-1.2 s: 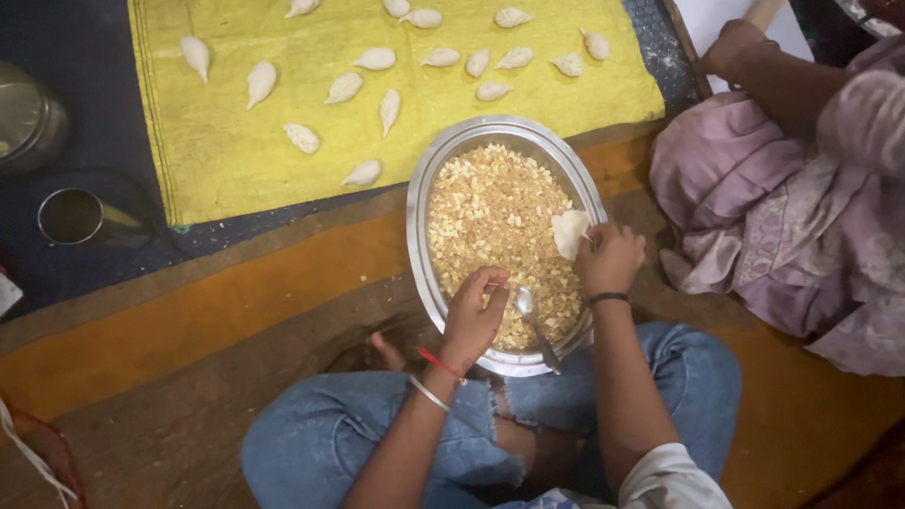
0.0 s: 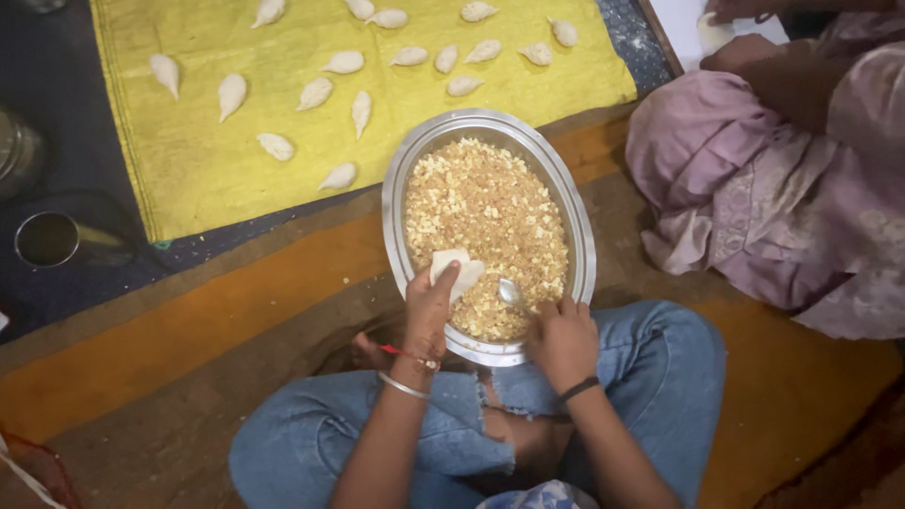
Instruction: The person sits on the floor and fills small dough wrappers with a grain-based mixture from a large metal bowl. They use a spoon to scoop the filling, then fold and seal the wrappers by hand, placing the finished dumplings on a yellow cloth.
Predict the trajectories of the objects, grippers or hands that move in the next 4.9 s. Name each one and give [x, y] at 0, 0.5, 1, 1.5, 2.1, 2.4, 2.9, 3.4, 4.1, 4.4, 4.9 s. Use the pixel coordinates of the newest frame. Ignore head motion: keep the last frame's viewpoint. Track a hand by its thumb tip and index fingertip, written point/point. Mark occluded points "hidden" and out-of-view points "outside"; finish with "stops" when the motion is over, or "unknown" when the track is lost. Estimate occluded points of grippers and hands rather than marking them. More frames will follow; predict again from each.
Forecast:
round white dough wrapper: [455, 271] [448, 262] [443, 256] [443, 251] [449, 271] [453, 266] [461, 274] [479, 293] [476, 294] [478, 294] [492, 291]
metal spoon: [520, 304] [524, 304] [527, 296] [504, 297] [500, 279] [467, 275] [494, 279] [522, 283] stops
left hand: [455, 266]/[461, 261] [449, 263]/[453, 250] [402, 255]/[431, 233] [422, 250]/[437, 232] [431, 262]/[444, 253] [426, 258]/[446, 245] [434, 258]/[455, 249] [464, 270]/[487, 273] [472, 284]/[477, 281] [483, 288]/[484, 282] [496, 294]/[499, 277]
right hand: [535, 324]/[543, 317] [537, 323]/[538, 310] [537, 315]/[540, 310] [505, 309]/[500, 307] [512, 297]/[502, 285] [487, 329]/[478, 280] [546, 312]/[539, 274] [513, 297]/[509, 277] [514, 306]/[498, 285] [508, 305]/[502, 293] [515, 293]/[516, 270]

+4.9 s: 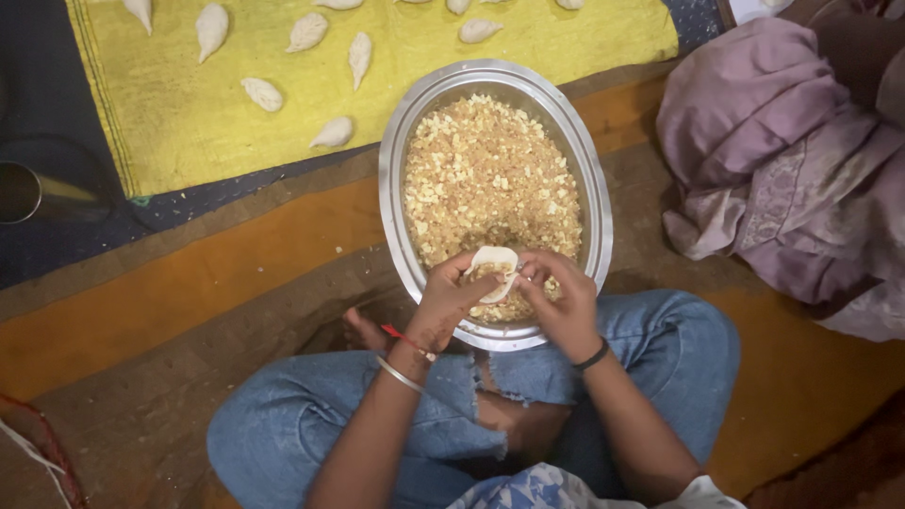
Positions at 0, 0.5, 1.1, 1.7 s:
left hand: [498, 277]/[502, 259] [497, 281]/[500, 266] [492, 274]/[496, 258] [481, 266]/[484, 260]
right hand: [518, 279]/[522, 254] [520, 279]/[520, 272] [523, 285]/[520, 271] [504, 303]/[497, 273]

